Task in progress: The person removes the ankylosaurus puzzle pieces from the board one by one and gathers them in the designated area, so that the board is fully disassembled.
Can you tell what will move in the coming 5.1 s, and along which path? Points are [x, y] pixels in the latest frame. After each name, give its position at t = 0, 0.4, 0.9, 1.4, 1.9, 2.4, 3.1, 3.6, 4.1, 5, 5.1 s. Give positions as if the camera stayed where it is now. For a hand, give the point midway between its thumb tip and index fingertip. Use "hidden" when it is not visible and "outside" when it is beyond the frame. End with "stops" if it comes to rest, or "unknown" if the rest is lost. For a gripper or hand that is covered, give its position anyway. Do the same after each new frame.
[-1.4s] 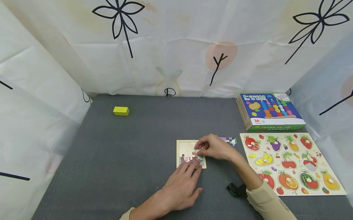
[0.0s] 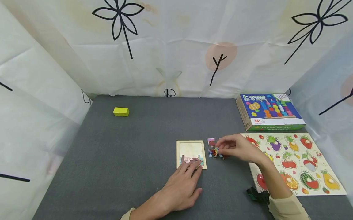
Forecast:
blue and yellow jigsaw edge piece: [217, 152] [229, 151] [234, 154] [234, 154] hidden hidden [235, 154] stops
teal and red jigsaw corner piece: [183, 161] [183, 161] [183, 161] [183, 161] [183, 161] [183, 161] [183, 161] [184, 161] [185, 159] [208, 157] [210, 158]
right hand: [218, 151] [229, 149] [233, 151] [235, 151] [226, 153] [200, 156] [183, 159] [183, 159] [185, 155] [209, 153] [211, 154]

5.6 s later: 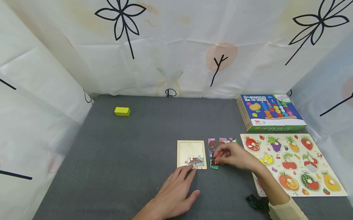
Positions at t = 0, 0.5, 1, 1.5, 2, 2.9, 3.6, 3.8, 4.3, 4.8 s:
red jigsaw piece with green edge: [191, 161] [191, 161] [191, 161] [191, 161] [191, 161] [192, 162] [196, 161] [200, 161] [216, 161] [225, 165]
left hand: [198, 181] [198, 182] [198, 182] [199, 183] [202, 184] [204, 188] stops
right hand: [215, 160] [213, 162] [213, 162] [208, 161] [195, 160] [189, 161] [193, 160] [198, 159] [216, 159] [224, 164]

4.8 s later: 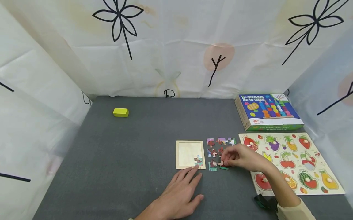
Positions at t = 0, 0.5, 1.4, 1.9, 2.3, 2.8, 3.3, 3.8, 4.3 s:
teal jigsaw corner piece: [199, 161] [199, 161] [199, 161] [199, 161] [199, 161] [199, 161] [198, 162] [197, 161] [206, 162]
left hand: [202, 187] [202, 186] [202, 187] [202, 186] [200, 182] [192, 172] [187, 172] stops
right hand: [222, 164] [222, 165] [216, 163] [204, 161] [199, 159] [199, 159] [199, 160] [198, 160] [208, 159]

